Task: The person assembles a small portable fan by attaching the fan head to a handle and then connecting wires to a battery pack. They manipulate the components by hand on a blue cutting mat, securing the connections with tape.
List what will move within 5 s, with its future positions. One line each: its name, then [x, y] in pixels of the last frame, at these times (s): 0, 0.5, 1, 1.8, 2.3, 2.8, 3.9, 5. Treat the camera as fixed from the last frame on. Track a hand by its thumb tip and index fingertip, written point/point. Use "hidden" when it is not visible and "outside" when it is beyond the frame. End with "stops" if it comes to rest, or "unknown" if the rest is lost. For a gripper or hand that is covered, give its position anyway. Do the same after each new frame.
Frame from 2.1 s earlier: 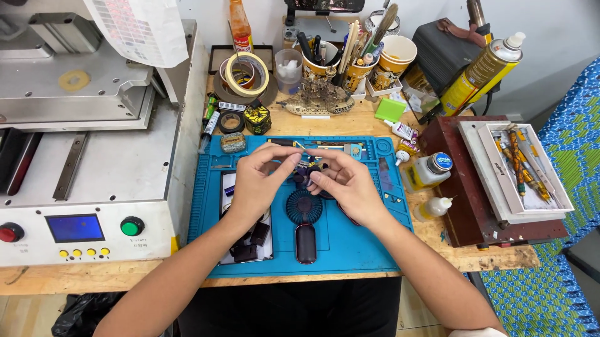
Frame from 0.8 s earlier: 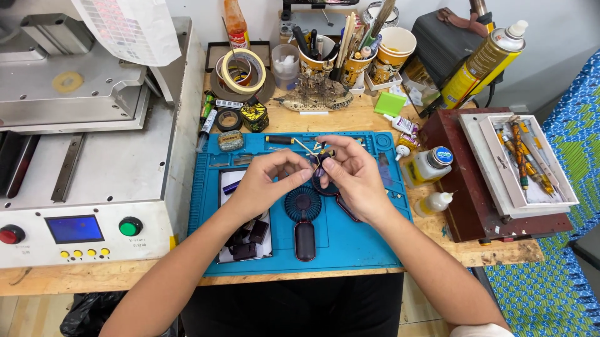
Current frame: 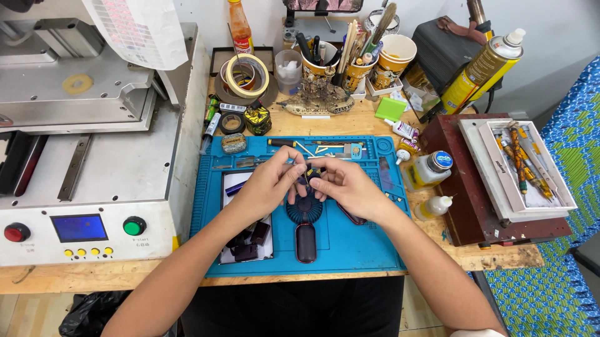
dark purple fan propeller wrapped with yellow bands: [308, 175] [319, 163] [326, 163] [319, 167] [322, 160] [312, 176] [325, 160] [311, 173]
left hand: [301, 166]/[303, 168] [309, 171]/[308, 172] [309, 176]/[312, 171] [308, 176]/[309, 174] [308, 173]/[311, 170] [302, 168]/[305, 168] [310, 174]/[317, 168] [300, 165]/[303, 166]
right hand: [313, 182]/[307, 158] [321, 164]/[318, 151] [331, 164]/[320, 150] [315, 175]/[312, 156] [326, 161]/[318, 145] [311, 182]/[309, 157] [330, 158]/[327, 140] [312, 181]/[310, 160]

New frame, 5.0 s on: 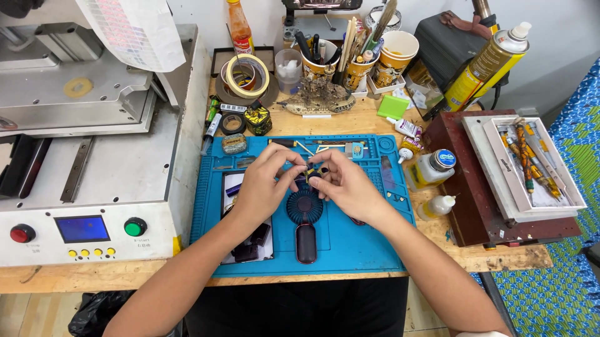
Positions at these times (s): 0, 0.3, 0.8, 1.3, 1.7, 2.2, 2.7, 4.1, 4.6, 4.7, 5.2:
dark purple fan propeller wrapped with yellow bands: [310, 173] [317, 164] [324, 158] [325, 161] [311, 175] [318, 165] [322, 160] [310, 175] [314, 171] [317, 168] [318, 165]
left hand: [299, 165]/[302, 166] [303, 168]/[306, 170] [306, 175]/[306, 168] [306, 169]/[308, 169] [299, 168]/[304, 171] [304, 170]/[306, 169] [308, 176]/[310, 169] [298, 172]/[301, 176] [304, 180]/[305, 181] [305, 175]/[306, 175] [308, 175]/[310, 169]
right hand: [312, 181]/[310, 160] [316, 170]/[316, 151] [328, 158]/[332, 141] [328, 161]/[327, 142] [316, 182]/[311, 162] [316, 170]/[317, 152] [326, 159]/[328, 145] [318, 184]/[311, 165] [317, 177]/[310, 161] [320, 174]/[316, 157] [321, 171]/[324, 156]

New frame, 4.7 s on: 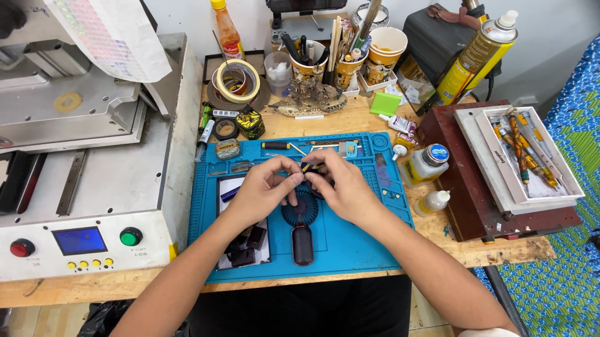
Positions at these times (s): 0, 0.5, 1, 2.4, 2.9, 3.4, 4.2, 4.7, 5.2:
dark purple fan propeller wrapped with yellow bands: [308, 169] [309, 166] [314, 164] [303, 181] [301, 186] [303, 173] [306, 171] [311, 169] [316, 168]
left hand: [297, 177]/[298, 177] [299, 177]/[301, 170] [297, 173]/[304, 172] [295, 176]/[305, 178] [294, 181]/[305, 183] [295, 174]/[300, 174] [297, 171]/[296, 163] [277, 168]/[273, 150] [247, 203]/[246, 200]
right hand: [311, 176]/[306, 159] [312, 172]/[315, 157] [315, 164]/[313, 150] [310, 178]/[297, 161] [306, 184]/[287, 173] [305, 179]/[292, 162] [308, 178]/[307, 159] [314, 169]/[314, 147] [317, 169]/[315, 154]

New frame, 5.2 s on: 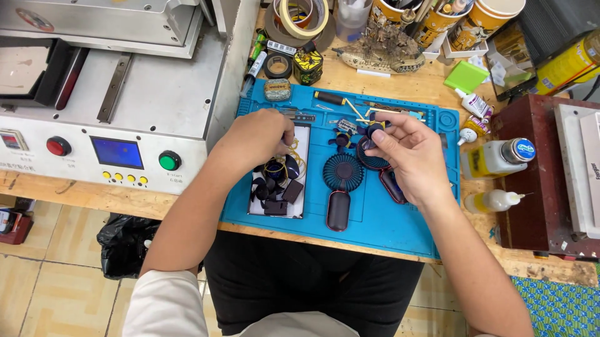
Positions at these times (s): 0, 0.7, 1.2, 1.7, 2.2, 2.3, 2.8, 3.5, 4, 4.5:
dark purple fan propeller wrapped with yellow bands: [374, 131] [368, 138] [358, 139] [370, 134] [375, 135] [376, 139] [363, 142] [353, 148] [371, 137] [363, 142]
thin yellow rubber band: [292, 147] [312, 131] [351, 132] [362, 134] [365, 137] [366, 138] [363, 142] [353, 148] [372, 136] [364, 140]
left hand: [285, 151]/[285, 147] [307, 126]/[306, 122] [342, 123]/[354, 117] [357, 145]/[353, 143] [354, 149]/[354, 149] [354, 144]/[355, 143] [353, 152]/[350, 150] [347, 129]/[350, 132] [361, 150]/[361, 148] [349, 144]/[356, 143]
right hand: [376, 133]/[376, 115] [367, 140]/[368, 123] [360, 147]/[359, 128] [373, 135]/[367, 126] [380, 133]/[370, 123] [380, 137]/[368, 125] [371, 143]/[361, 127] [355, 161]/[352, 128] [364, 141]/[360, 129] [368, 144]/[357, 129]

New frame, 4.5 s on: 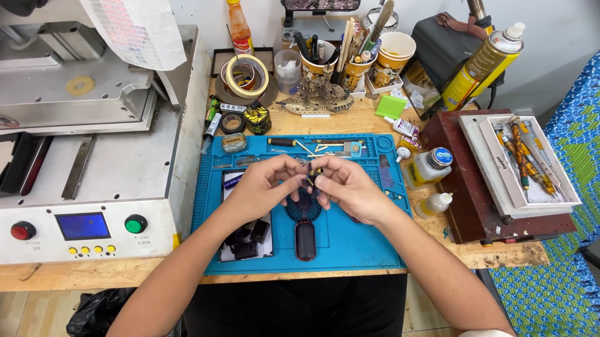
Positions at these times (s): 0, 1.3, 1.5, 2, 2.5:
dark purple fan propeller wrapped with yellow bands: [312, 176] [309, 180] [311, 177] [325, 162] [311, 176]
thin yellow rubber band: [313, 174] [308, 179] [309, 176] [322, 162] [311, 176]
right hand: [317, 177]/[306, 166] [311, 186]/[306, 163] [312, 185]/[307, 167] [328, 160]/[321, 151] [311, 182]/[307, 164]

